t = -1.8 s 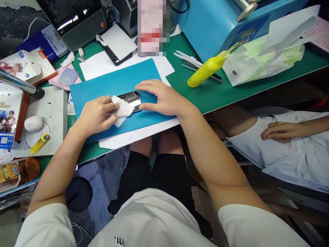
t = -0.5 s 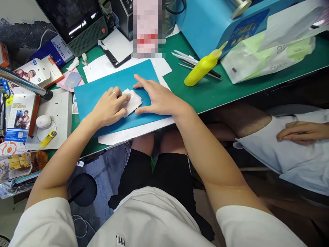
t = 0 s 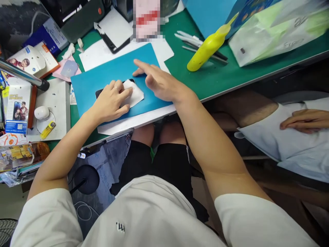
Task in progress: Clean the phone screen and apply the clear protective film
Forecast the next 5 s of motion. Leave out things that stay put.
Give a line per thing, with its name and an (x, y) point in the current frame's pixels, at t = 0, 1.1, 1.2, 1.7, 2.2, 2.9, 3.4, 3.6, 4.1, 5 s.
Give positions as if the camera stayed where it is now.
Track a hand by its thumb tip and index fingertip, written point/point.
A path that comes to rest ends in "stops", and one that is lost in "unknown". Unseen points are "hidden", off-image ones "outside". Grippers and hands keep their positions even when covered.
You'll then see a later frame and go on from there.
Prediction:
white tissue: (134, 94) (118, 102) (125, 101) (127, 103) (121, 105) (126, 96) (122, 104) (129, 97) (113, 101) (108, 98)
left hand: (128, 107)/(132, 95) (110, 110)/(118, 101) (117, 110)/(125, 100) (117, 111)/(126, 101) (112, 111)/(121, 102) (122, 111)/(126, 101) (115, 114)/(121, 103) (123, 109)/(129, 99) (108, 108)/(111, 98) (119, 113)/(107, 94)
right hand: (143, 81)/(128, 63) (143, 80)/(126, 69) (144, 80)/(126, 70) (141, 82)/(126, 71) (133, 100)/(126, 78) (132, 103)/(125, 77) (133, 102)/(124, 75) (134, 102)/(124, 76) (132, 103)/(124, 74) (132, 105)/(128, 73)

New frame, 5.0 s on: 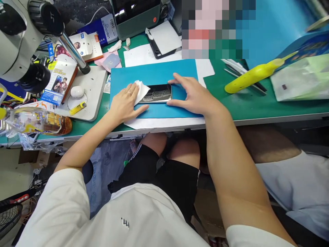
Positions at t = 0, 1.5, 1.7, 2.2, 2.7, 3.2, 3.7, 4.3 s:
white tissue: (140, 91) (137, 95) (137, 94) (138, 93) (139, 92) (144, 95) (157, 95) (137, 85)
left hand: (146, 108)/(139, 88) (148, 109)/(133, 90) (146, 110)/(132, 90) (147, 107)/(134, 90) (148, 106)/(135, 87) (146, 109)/(142, 95) (156, 120)/(159, 93) (141, 97)/(133, 81)
right hand: (163, 103)/(167, 74) (162, 103)/(166, 74) (163, 103)/(165, 73) (164, 102)/(166, 74) (163, 103)/(165, 74) (161, 104)/(162, 79) stops

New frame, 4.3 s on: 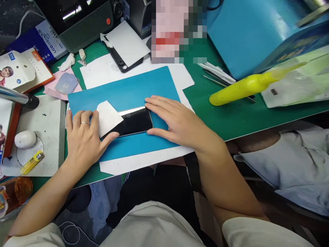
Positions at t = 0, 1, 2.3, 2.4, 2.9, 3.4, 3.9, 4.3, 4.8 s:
white tissue: (108, 117) (107, 115) (96, 110) (92, 111) (98, 134) (110, 128) (124, 121) (132, 121) (135, 124)
left hand: (116, 133)/(102, 111) (126, 140)/(131, 120) (118, 129)/(114, 115) (112, 128)/(109, 117) (90, 126)/(97, 126) (111, 134)/(115, 133) (129, 145)/(137, 131) (124, 141)/(138, 126) (126, 142)/(138, 126)
right hand: (143, 134)/(137, 105) (146, 134)/(138, 105) (145, 134)/(140, 106) (144, 133)/(140, 105) (152, 126)/(140, 103) (160, 125)/(140, 103) (163, 128)/(139, 106) stops

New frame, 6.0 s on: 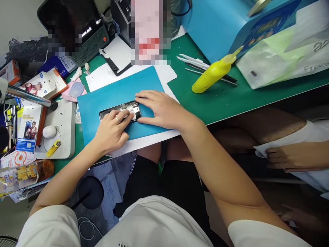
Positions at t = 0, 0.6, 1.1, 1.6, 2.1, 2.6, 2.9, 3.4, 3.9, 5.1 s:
white tissue: (130, 113) (129, 118) (133, 112) (99, 114) (93, 119) (84, 119) (77, 119) stops
black smartphone: (120, 113) (120, 113) (120, 113) (120, 113) (120, 113) (120, 113) (121, 117) (123, 113) (112, 116) (113, 120)
left hand: (123, 131)/(133, 116) (120, 132)/(130, 117) (127, 127)/(137, 113) (97, 113)/(101, 114) (88, 117)/(96, 115) (94, 115)/(101, 113) (115, 132)/(110, 111) (116, 126)/(108, 103) (114, 135)/(96, 96) (120, 134)/(113, 106)
right hand: (137, 120)/(131, 101) (136, 119)/(130, 100) (136, 119)/(130, 100) (138, 120)/(132, 100) (138, 116)/(133, 103) (137, 116)/(133, 103) (136, 125)/(133, 101) (138, 122)/(132, 97) (122, 124)/(99, 105) (118, 127)/(101, 113)

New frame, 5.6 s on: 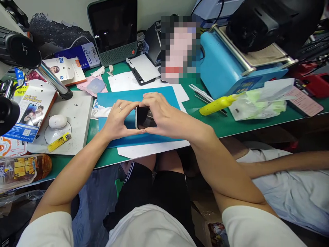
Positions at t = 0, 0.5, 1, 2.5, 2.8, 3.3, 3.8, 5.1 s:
white tissue: (102, 112) (102, 112) (102, 112) (116, 110) (122, 109) (145, 116) (156, 117) (167, 113)
clear black-edged screen protector: (145, 117) (145, 113) (179, 83) (146, 99) stops
left hand: (146, 134)/(141, 105) (143, 129)/(139, 104) (137, 129)/(131, 112) (110, 110)/(109, 107) (113, 110)/(112, 111) (137, 124)/(136, 124) (149, 139)/(153, 123) (165, 134)/(163, 114)
right hand: (145, 127)/(136, 110) (142, 126)/(134, 107) (164, 88)/(191, 33) (166, 118)/(161, 95) (167, 117)/(163, 94) (166, 114)/(162, 94) (166, 107)/(158, 101) (169, 106)/(163, 94)

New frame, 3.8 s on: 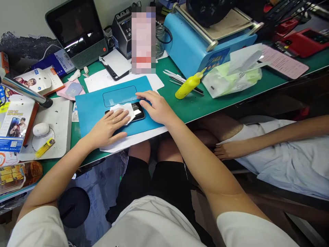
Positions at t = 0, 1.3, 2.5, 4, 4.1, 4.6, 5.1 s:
white tissue: (125, 112) (136, 107) (126, 111) (133, 109) (127, 113) (135, 109) (132, 112)
left hand: (127, 133)/(131, 118) (142, 126)/(140, 107) (130, 131)/(130, 114) (128, 127)/(134, 110) (123, 132)/(129, 114) (129, 126)/(134, 110) (126, 129)/(132, 113)
right hand: (139, 101)/(132, 96) (142, 99)/(136, 88) (143, 102)/(133, 97) stops

